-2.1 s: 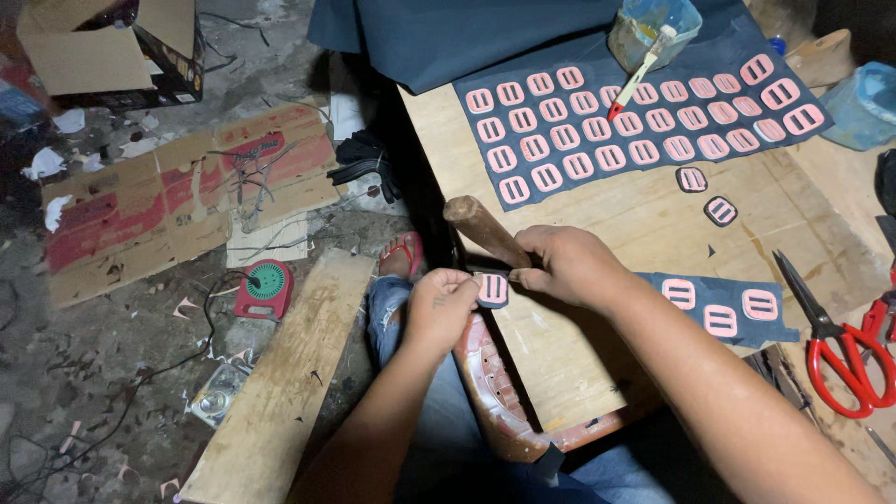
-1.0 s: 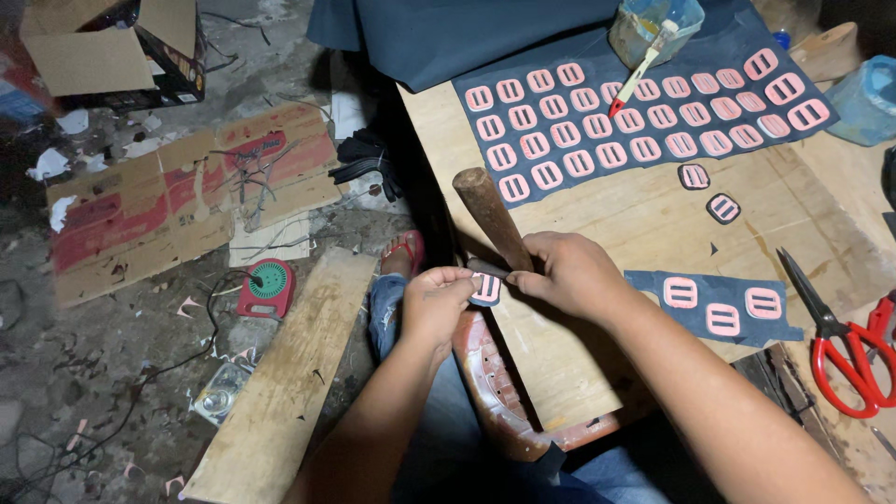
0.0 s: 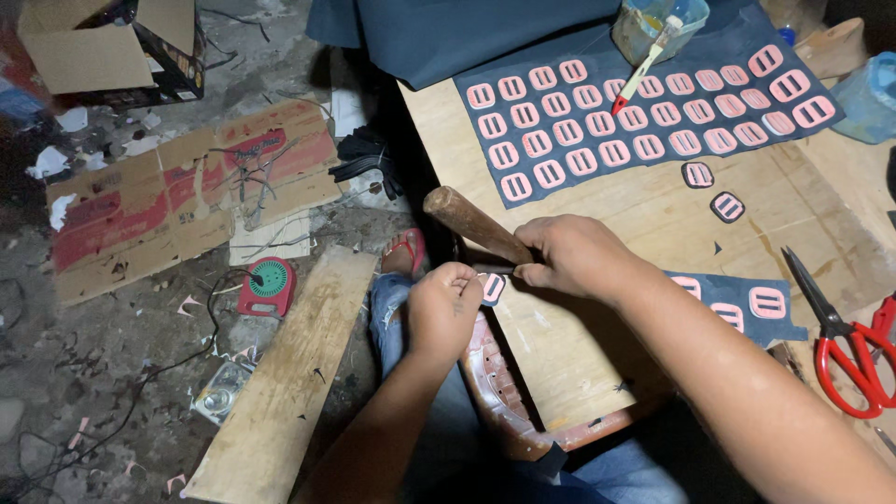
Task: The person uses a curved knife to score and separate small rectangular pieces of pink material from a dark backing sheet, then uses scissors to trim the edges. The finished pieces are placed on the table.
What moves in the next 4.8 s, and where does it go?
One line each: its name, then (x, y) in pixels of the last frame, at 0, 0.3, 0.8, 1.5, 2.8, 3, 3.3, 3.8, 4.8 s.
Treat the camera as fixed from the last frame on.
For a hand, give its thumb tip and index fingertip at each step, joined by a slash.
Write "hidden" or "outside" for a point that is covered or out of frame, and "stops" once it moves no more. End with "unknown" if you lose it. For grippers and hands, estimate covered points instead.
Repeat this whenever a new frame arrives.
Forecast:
wooden-handled hammer with curved metal head: (491, 237) (489, 228) (493, 228) (509, 228) (501, 221) (485, 221) (493, 226) (501, 227) (500, 219)

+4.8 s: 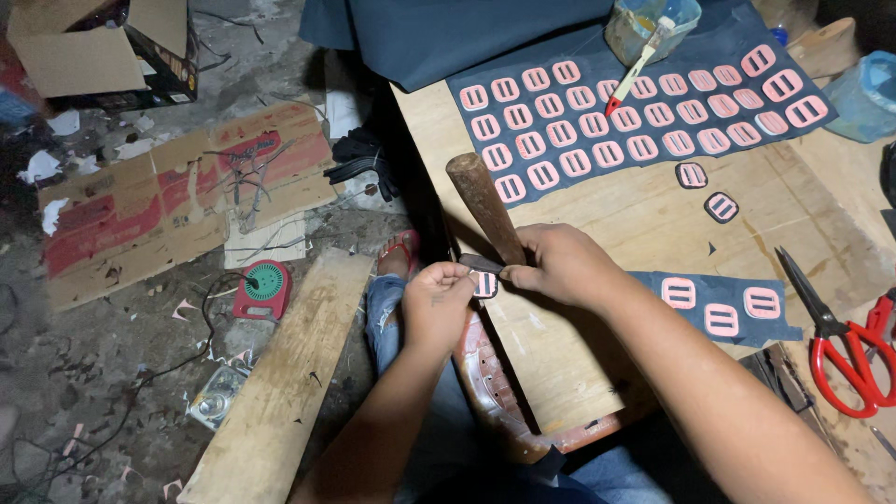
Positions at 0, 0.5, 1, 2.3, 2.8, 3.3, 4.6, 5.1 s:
wooden-handled hammer with curved metal head: (494, 221) (492, 222) (495, 223) (491, 227) (490, 234) (487, 233) (596, 333) (612, 354)
pink buckle with dark fabric backing: (482, 284) (482, 285) (484, 286) (485, 285) (486, 287) (487, 287) (482, 290) (502, 307)
left hand: (479, 270)/(475, 267) (476, 274)/(474, 272) (478, 276)/(477, 276) (480, 279)/(476, 275) (482, 283)/(479, 276) (478, 284)/(475, 281) (488, 292)/(488, 282) (505, 313)/(515, 301)
right hand: (511, 279)/(508, 256) (510, 278)/(509, 258) (510, 279)/(510, 256) (514, 277)/(519, 260) (516, 279)/(517, 259) (514, 282)/(515, 262) (565, 314)/(569, 254) (594, 298)/(585, 322)

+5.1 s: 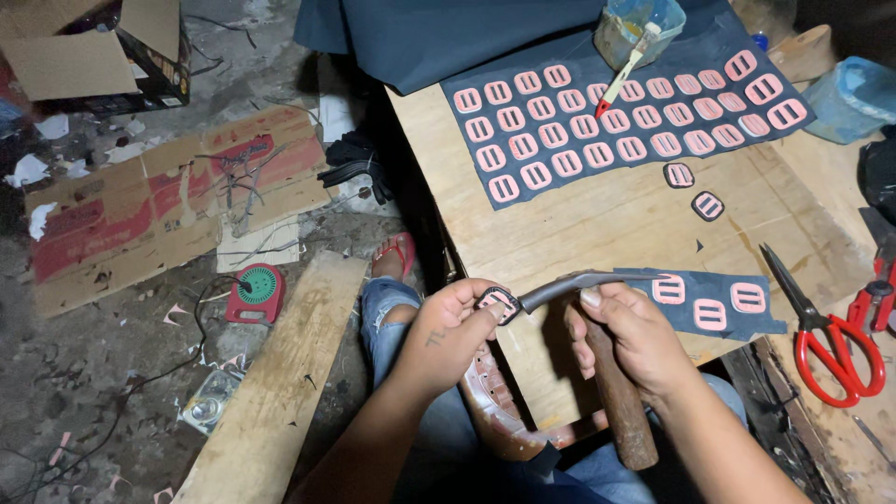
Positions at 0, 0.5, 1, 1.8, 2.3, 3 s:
wooden-handled hammer with curved metal head: (605, 350) (613, 356) (568, 310) (542, 294) (526, 288) (530, 280)
pink buckle with dark fabric backing: (497, 305) (493, 317) (471, 290) (476, 288) stops
left hand: (500, 311)/(510, 299) (508, 319)/(511, 317) (474, 288)/(466, 282) (472, 290)/(469, 275) (484, 286)/(468, 276) (485, 287)/(471, 275)
right hand: (586, 295)/(578, 319) (576, 328)/(568, 338) (540, 305)/(533, 275) (521, 304)/(520, 276) (519, 301)/(523, 267) (513, 292)/(516, 262)

